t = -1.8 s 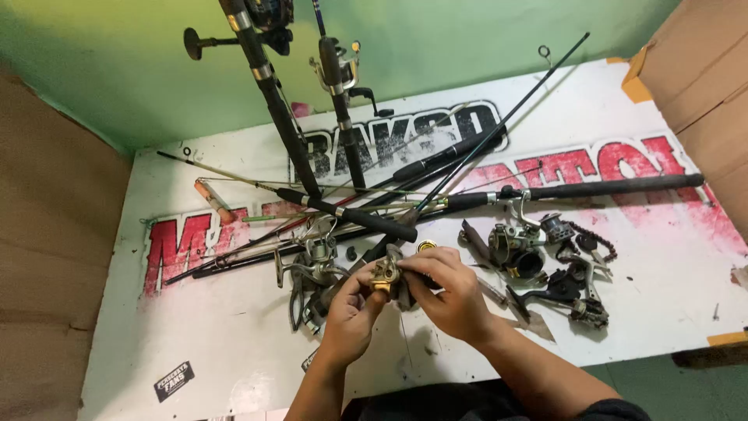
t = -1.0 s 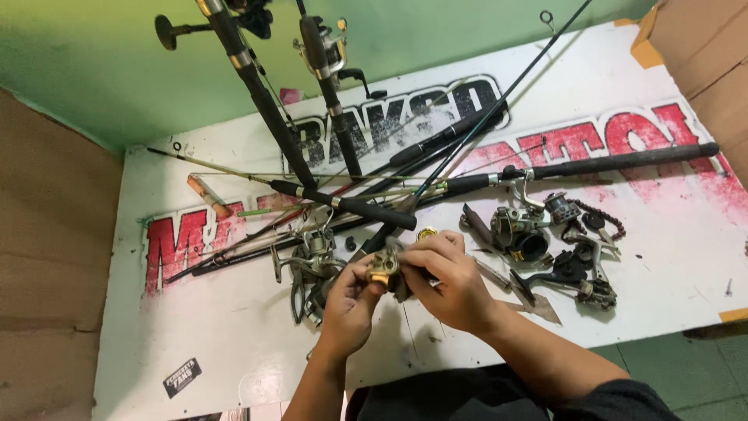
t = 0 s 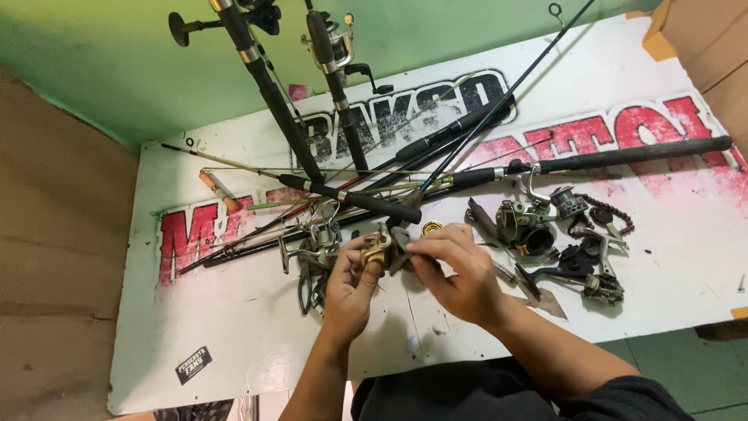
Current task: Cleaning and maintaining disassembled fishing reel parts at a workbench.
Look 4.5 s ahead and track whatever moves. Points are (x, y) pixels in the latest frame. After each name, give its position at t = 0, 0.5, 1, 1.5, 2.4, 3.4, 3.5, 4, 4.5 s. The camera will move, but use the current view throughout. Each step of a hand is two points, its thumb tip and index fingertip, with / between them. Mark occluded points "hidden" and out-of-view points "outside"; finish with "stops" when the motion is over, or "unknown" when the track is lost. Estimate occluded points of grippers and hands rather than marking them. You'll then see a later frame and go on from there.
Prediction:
gray piece of sandpaper: (400, 248) (418, 269) (417, 265) (417, 265) (400, 237) (398, 237) (396, 235) (400, 234) (403, 236)
left hand: (378, 267)/(379, 275) (392, 274)/(389, 257) (390, 273)/(364, 239) (392, 281)/(381, 233) (382, 264)/(381, 233) (382, 266)/(382, 234) (379, 264)/(381, 232) (385, 270)/(380, 234) (386, 272)/(381, 236)
right hand: (415, 254)/(407, 247) (400, 275)/(393, 265) (399, 272)/(391, 260) (401, 266)/(399, 254) (392, 266)/(388, 259) (397, 257)/(395, 252) (390, 266)/(385, 261) (396, 258)/(391, 254) (394, 259)/(395, 250)

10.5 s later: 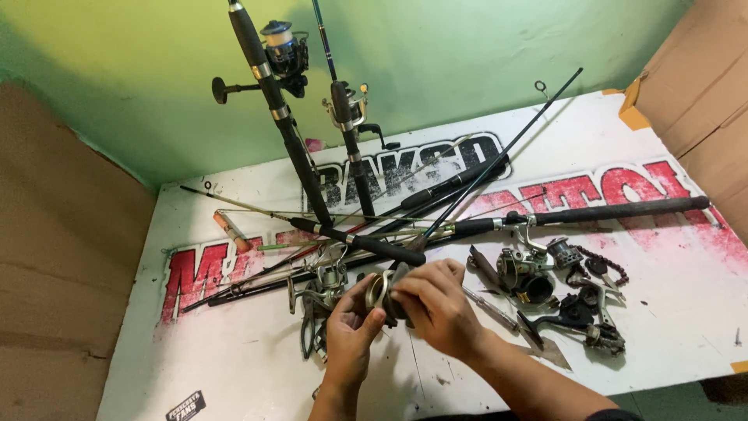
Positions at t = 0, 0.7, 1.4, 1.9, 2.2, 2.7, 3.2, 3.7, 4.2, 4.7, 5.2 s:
right hand: (392, 295)/(395, 293) (387, 297)/(389, 298) (391, 303)/(394, 301) (390, 309)/(391, 305) (388, 308)/(391, 306) (396, 301)/(397, 300) (399, 301)/(400, 300) (393, 311)/(395, 307) (390, 308)/(394, 305) stops

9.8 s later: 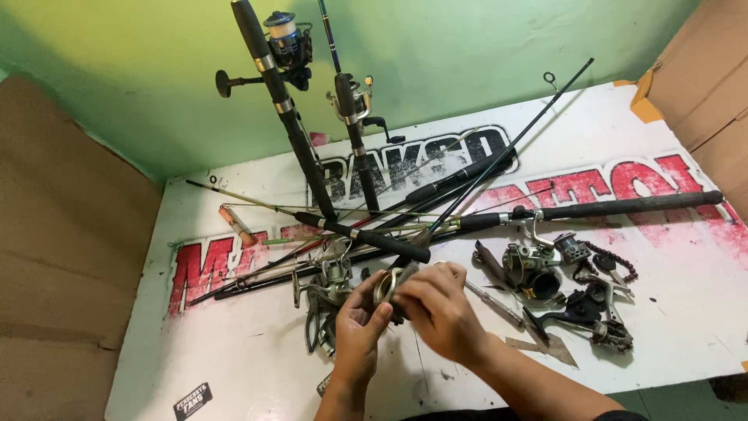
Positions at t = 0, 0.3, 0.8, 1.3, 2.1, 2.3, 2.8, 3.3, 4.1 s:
gray piece of sandpaper: (404, 278) (405, 277) (403, 285) (403, 281) (403, 277) (404, 283) (417, 303) (411, 310) (401, 312)
left hand: (390, 308)/(384, 275) (389, 306)/(383, 274) (388, 309)/(382, 277) (387, 311)/(379, 278) (385, 307)/(379, 275) (388, 309)/(385, 277) (375, 304)/(383, 273) (385, 299)/(383, 271) (386, 306)/(381, 279)
right hand: (396, 296)/(396, 298) (395, 300)/(396, 300) (397, 297)/(401, 294) (397, 308)/(399, 304) (391, 309)/(393, 306) (394, 299)/(397, 295) (411, 291)/(410, 289) (400, 298)/(400, 295) (398, 299)/(392, 293)

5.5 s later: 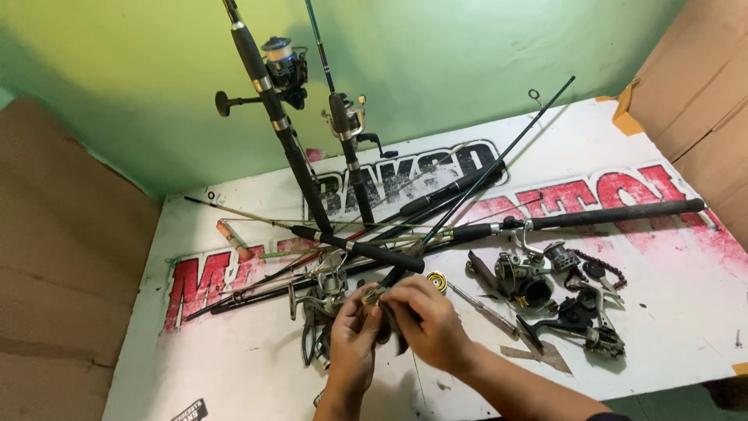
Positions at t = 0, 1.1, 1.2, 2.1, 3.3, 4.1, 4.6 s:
silver and gold reel rotor: (376, 306) (380, 301) (377, 298) (378, 305) (381, 294) (372, 299) (392, 302)
gray piece of sandpaper: (396, 325) (403, 322) (397, 313) (405, 314) (395, 311) (414, 320) (449, 299)
left hand: (380, 312)/(376, 286) (385, 307)/(384, 285) (382, 302)/(380, 277) (380, 310)/(378, 284) (386, 300)/(382, 280) (373, 297)/(362, 276) (395, 313)/(383, 288)
right hand: (390, 304)/(384, 299) (398, 300)/(393, 293) (396, 303)/(391, 298) (395, 309)/(400, 301) (394, 293)/(395, 295) (422, 301)/(422, 299) (436, 300)/(433, 283)

